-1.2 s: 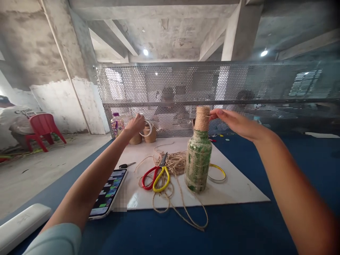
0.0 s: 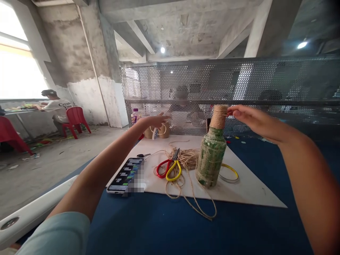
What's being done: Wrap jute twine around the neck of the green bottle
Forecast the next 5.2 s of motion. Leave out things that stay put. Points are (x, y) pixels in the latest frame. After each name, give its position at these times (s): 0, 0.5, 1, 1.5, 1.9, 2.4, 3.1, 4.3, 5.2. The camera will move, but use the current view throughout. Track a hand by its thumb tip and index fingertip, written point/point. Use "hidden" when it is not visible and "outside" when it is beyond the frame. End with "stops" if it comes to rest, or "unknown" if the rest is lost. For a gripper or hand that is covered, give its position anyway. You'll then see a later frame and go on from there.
white tape roll: (155, 133) (154, 140) (164, 132) (187, 115) (188, 117) (192, 124) (194, 134) (183, 134) (198, 122)
left hand: (157, 126)/(171, 118) (159, 133)/(168, 124) unknown
right hand: (232, 112)/(224, 115) (231, 114)/(223, 115) (228, 112)/(222, 112) (230, 108)/(217, 110) (201, 135)/(195, 137) (202, 135)/(198, 141) (199, 138)/(198, 147) (197, 145)/(193, 150) (192, 141)/(191, 140)

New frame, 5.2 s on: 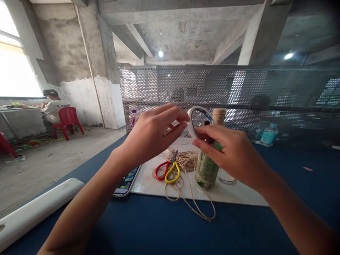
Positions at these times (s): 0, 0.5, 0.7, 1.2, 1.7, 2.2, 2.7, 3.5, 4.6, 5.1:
white tape roll: (201, 124) (203, 125) (202, 128) (163, 108) (163, 118) (164, 124) stops
thin tape roll with yellow core: (226, 176) (226, 176) (226, 176) (226, 176) (225, 174) (245, 145) (229, 141) (190, 131) (190, 125) (192, 124)
left hand: (184, 124)/(188, 125) (184, 126)/(189, 119) (190, 129)/(199, 124) (161, 114)/(160, 115) unknown
right hand: (195, 143)/(193, 141) (199, 144)/(195, 141) (201, 145)/(197, 144) (249, 96)/(242, 96) (227, 182)/(228, 184) (246, 153)/(247, 155) unknown

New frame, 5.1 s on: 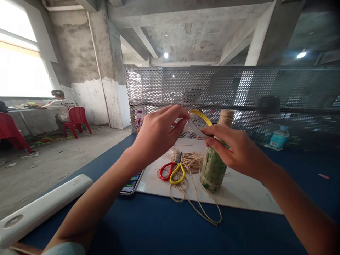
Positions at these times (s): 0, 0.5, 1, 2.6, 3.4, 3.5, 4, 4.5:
thin tape roll with yellow core: (201, 125) (204, 123) (210, 130) (237, 178) stops
short strip of white tape: hidden hidden (202, 134) (217, 142) (221, 134) stops
left hand: (185, 120)/(189, 119) (182, 124)/(185, 125) (194, 139)/(195, 140) (217, 141)/(210, 140) (219, 132)/(210, 134) stops
right hand: (208, 140)/(197, 135) (210, 141)/(200, 136) (211, 138)/(204, 144) (227, 137)/(224, 139) (223, 129)/(218, 119) (220, 129)/(218, 119) (223, 127)/(218, 118) (227, 133)/(217, 117)

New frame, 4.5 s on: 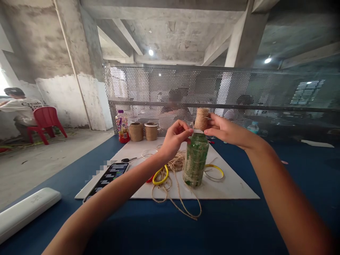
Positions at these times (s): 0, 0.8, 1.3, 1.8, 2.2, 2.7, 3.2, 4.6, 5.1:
left hand: (195, 130)/(187, 132) (195, 129)/(187, 132) (196, 129)/(188, 131) (198, 127)/(194, 132) (197, 128)/(196, 132) (195, 127)/(193, 129) (191, 128)/(194, 130) (132, 150)/(130, 150) unknown

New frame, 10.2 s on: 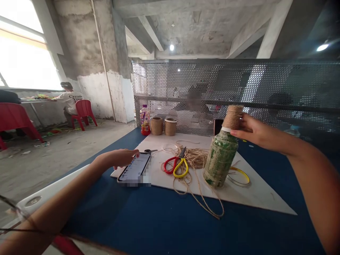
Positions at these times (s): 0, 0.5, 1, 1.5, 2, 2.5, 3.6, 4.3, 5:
left hand: (134, 164)/(139, 157) (136, 164)/(145, 156) (130, 171)/(140, 156) (129, 173)/(140, 157) (133, 171)/(141, 155) unknown
right hand: (229, 130)/(224, 119) (229, 131)/(224, 119) (228, 131)/(224, 120) (228, 131)/(224, 120) (228, 131)/(224, 120) (228, 131)/(224, 119) (228, 130)/(222, 113) (233, 137)/(224, 126) (234, 135)/(228, 128)

